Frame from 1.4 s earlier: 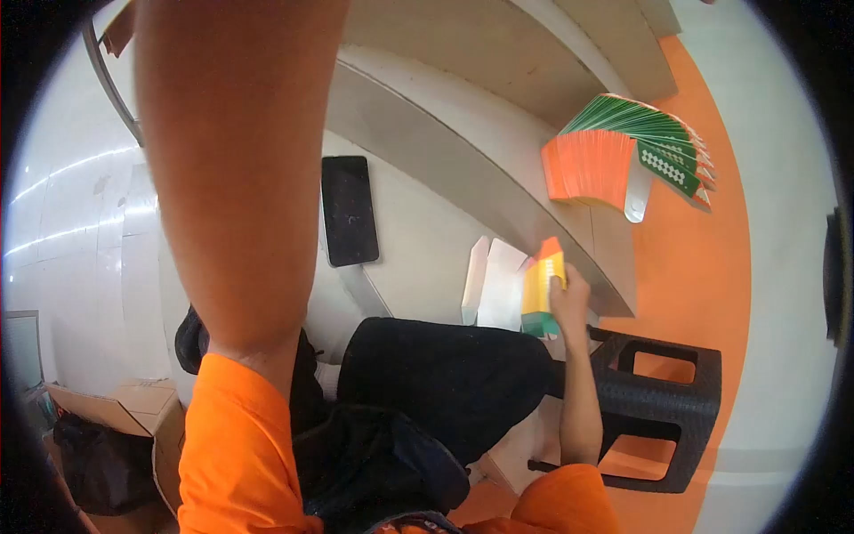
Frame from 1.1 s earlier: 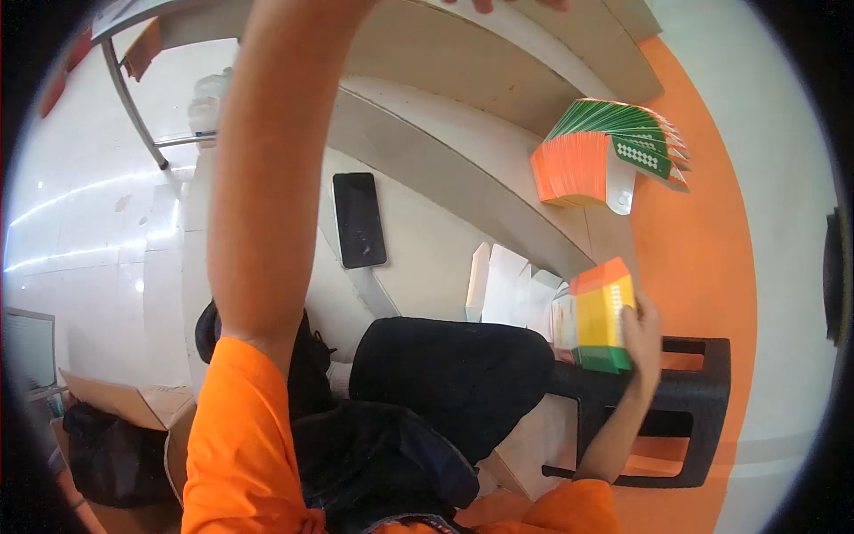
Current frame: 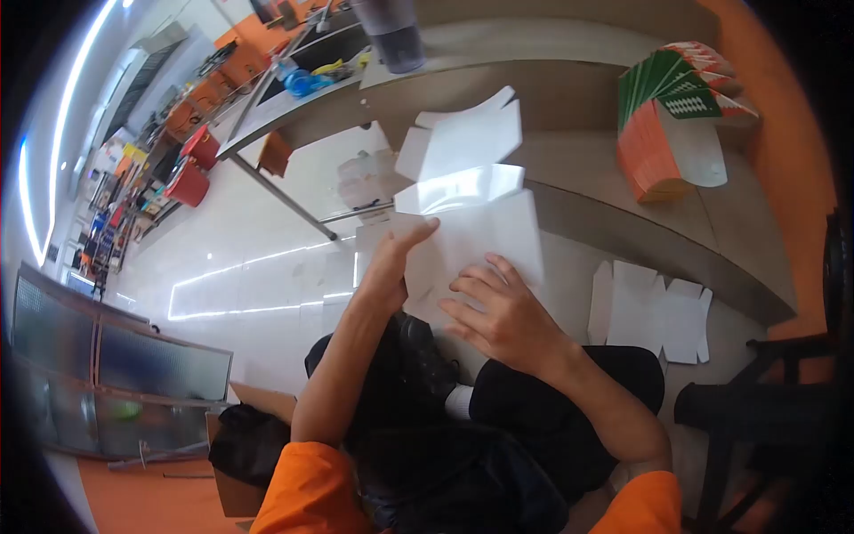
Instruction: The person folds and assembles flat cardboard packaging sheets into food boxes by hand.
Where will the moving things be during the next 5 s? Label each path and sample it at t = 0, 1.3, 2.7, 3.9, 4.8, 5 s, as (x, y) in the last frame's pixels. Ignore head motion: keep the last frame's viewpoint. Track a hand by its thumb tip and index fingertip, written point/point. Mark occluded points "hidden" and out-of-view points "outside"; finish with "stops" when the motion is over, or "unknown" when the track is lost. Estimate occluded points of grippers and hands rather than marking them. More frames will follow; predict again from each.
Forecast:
printed cardboard food box blank: (467, 214) (428, 200) (433, 238) (417, 260) (425, 244) (434, 241)
left hand: (437, 224)/(442, 221) (411, 237)/(418, 244) (475, 276)/(473, 264) (494, 284)/(485, 292) (486, 268)/(492, 271) (496, 263)/(501, 268)
right hand: (456, 323)/(452, 302) (457, 292)/(463, 282) (483, 276)/(486, 264) (496, 262)/(499, 262) (508, 254)/(511, 250) (515, 251)/(519, 247)

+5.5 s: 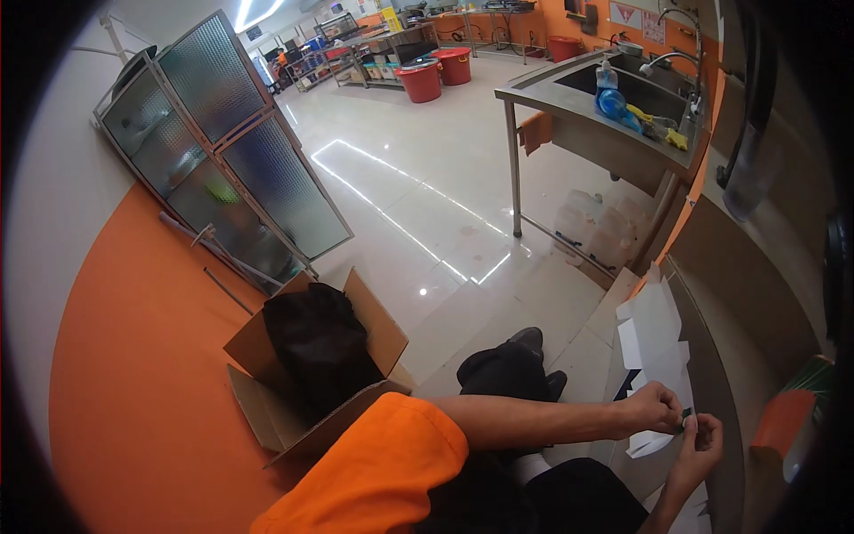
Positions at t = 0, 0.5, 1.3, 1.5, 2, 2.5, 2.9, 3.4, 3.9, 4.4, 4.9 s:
printed cardboard food box blank: (657, 360) (669, 360) (647, 371) (650, 367) (663, 363) (693, 360) (682, 359) (629, 388) (665, 400) (650, 405) (611, 376)
left hand: (680, 420)/(677, 421) (685, 422)/(685, 421) (688, 416)/(688, 414) (691, 419)/(693, 414) (690, 421)/(692, 414) (700, 412)/(706, 408) (688, 375)/(689, 371) (637, 465)/(652, 436) (677, 394)/(686, 383) (686, 365)/(679, 367) (648, 350)/(651, 353)
right hand: (694, 418)/(698, 417) (699, 419)/(700, 421) (694, 420)/(697, 415) (701, 422)/(704, 417) (697, 421)/(694, 417) (703, 421)/(713, 407) (665, 417)/(711, 386) (698, 408)/(703, 394) (671, 417)/(703, 396) (677, 405)/(692, 391) (655, 380)/(658, 370)

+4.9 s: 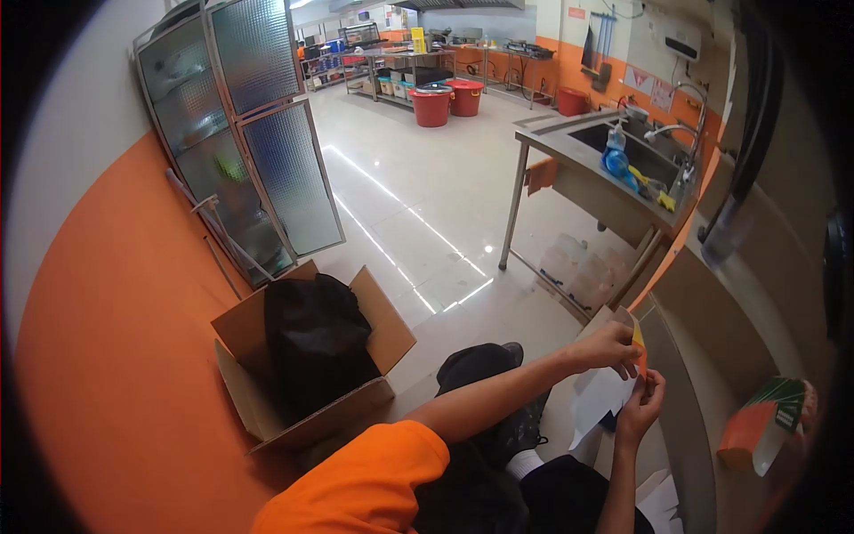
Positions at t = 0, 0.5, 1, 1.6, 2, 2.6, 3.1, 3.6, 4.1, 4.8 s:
printed cardboard food box blank: (610, 374) (592, 355) (631, 330) (624, 328) (628, 330) (623, 332) (622, 340) (626, 335) (625, 346) (630, 342)
left hand: (642, 349)/(643, 354) (625, 319)/(626, 317) (646, 343)/(652, 332) (638, 345)/(640, 341) (642, 345)/(642, 340) (641, 349)/(642, 343) (638, 354)/(640, 347) (635, 344)/(637, 341) stops
right hand: (644, 378)/(646, 371) (645, 338)/(646, 328) (653, 346)/(655, 341) (649, 343)/(650, 338) (653, 344)/(655, 341) (648, 347)/(649, 346) (650, 349)/(650, 349) (646, 343)/(646, 344) (648, 349)/(648, 353) (647, 350)/(647, 350)

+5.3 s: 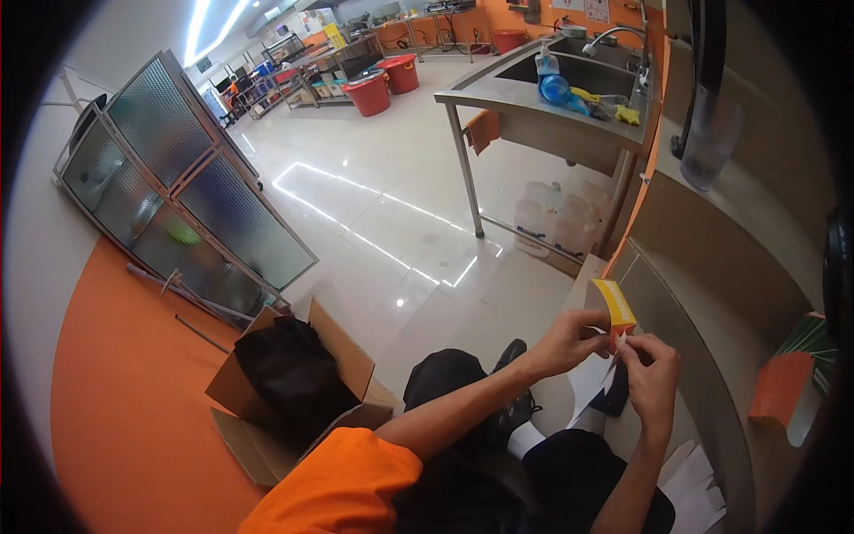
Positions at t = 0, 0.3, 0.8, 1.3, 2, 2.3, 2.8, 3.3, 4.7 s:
printed cardboard food box blank: (600, 340) (599, 345) (598, 345) (585, 354) (596, 339) (594, 346) (593, 356) (593, 388) (570, 314)
left hand: (613, 340)/(619, 328) (610, 342)/(618, 333) (610, 341)/(615, 332) (605, 347)/(613, 335) (602, 315)/(604, 314) (596, 303)/(597, 303) (578, 288)/(576, 269) (595, 338)/(619, 311) (554, 245)/(548, 250)
right hand: (626, 344)/(626, 340) (624, 347)/(626, 342) (619, 349)/(619, 349) (616, 350)/(618, 348) (593, 346)/(620, 314) (590, 342)/(628, 302) (638, 327)/(641, 303) (617, 338)/(617, 336) (578, 353)/(594, 335)

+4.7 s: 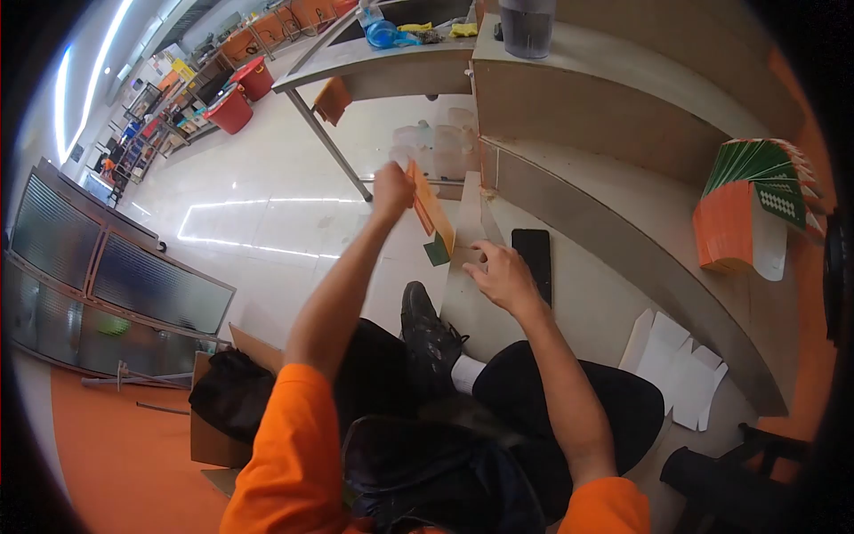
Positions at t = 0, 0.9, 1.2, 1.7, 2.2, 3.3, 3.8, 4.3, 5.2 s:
printed cardboard food box blank: (447, 234) (426, 225) (434, 216) (450, 223) (454, 225) (433, 235) (447, 238) (461, 236) (463, 243)
left hand: (408, 176)/(405, 183) (453, 212)/(454, 223) (453, 212)/(454, 209) (487, 222)/(488, 213) (489, 223)/(492, 213) (468, 246)/(461, 216) (484, 232)/(493, 221) (490, 237)/(502, 228) (466, 210)/(472, 210)
right hand: (466, 268)/(478, 244) (469, 255)/(477, 243) (482, 226)/(488, 226) (506, 221)/(511, 219) (508, 219)/(511, 217) (503, 219)/(508, 215) (505, 230)/(508, 226) (501, 226)/(523, 217) (489, 242)/(499, 222)

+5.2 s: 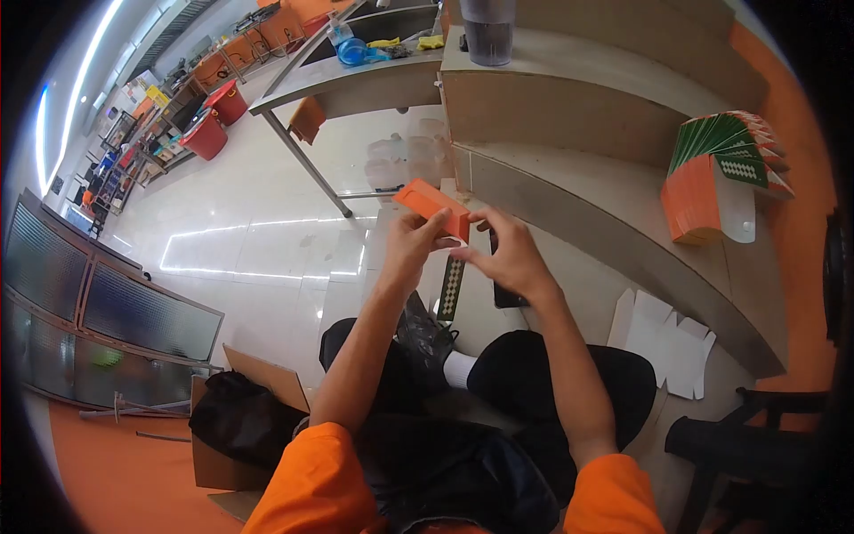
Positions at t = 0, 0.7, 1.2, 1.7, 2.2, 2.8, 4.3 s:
printed cardboard food box blank: (444, 240) (462, 226) (448, 232) (440, 226) (445, 262) (449, 267) (459, 260)
left hand: (445, 210)/(450, 210) (421, 196)/(432, 198) (436, 201)/(443, 199) (470, 234)/(469, 213) (460, 235)/(458, 226) (465, 234)/(464, 227) (469, 230)/(474, 225)
right hand: (469, 236)/(476, 217) (480, 230)/(477, 215) (470, 233)/(470, 217) (471, 224)/(476, 212) (483, 227)/(481, 225) stops

